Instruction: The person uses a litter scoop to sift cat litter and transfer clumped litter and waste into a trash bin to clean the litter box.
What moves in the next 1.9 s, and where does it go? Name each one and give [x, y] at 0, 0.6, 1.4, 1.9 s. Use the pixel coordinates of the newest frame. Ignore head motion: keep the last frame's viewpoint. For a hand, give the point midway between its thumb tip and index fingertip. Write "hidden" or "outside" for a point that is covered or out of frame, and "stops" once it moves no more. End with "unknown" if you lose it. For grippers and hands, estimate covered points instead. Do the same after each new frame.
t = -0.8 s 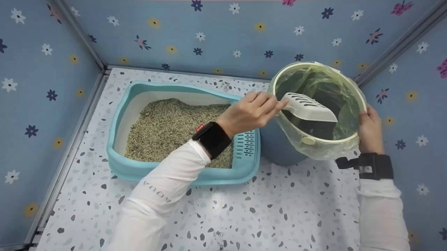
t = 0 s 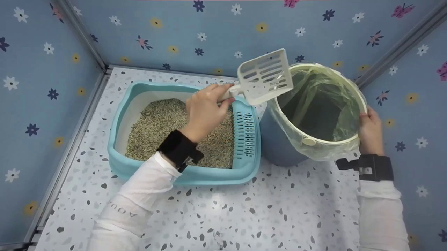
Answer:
white slotted litter scoop: [261, 79] [205, 105] [193, 134] [191, 137]
left hand: [228, 90] [180, 110] [169, 129] [159, 131]

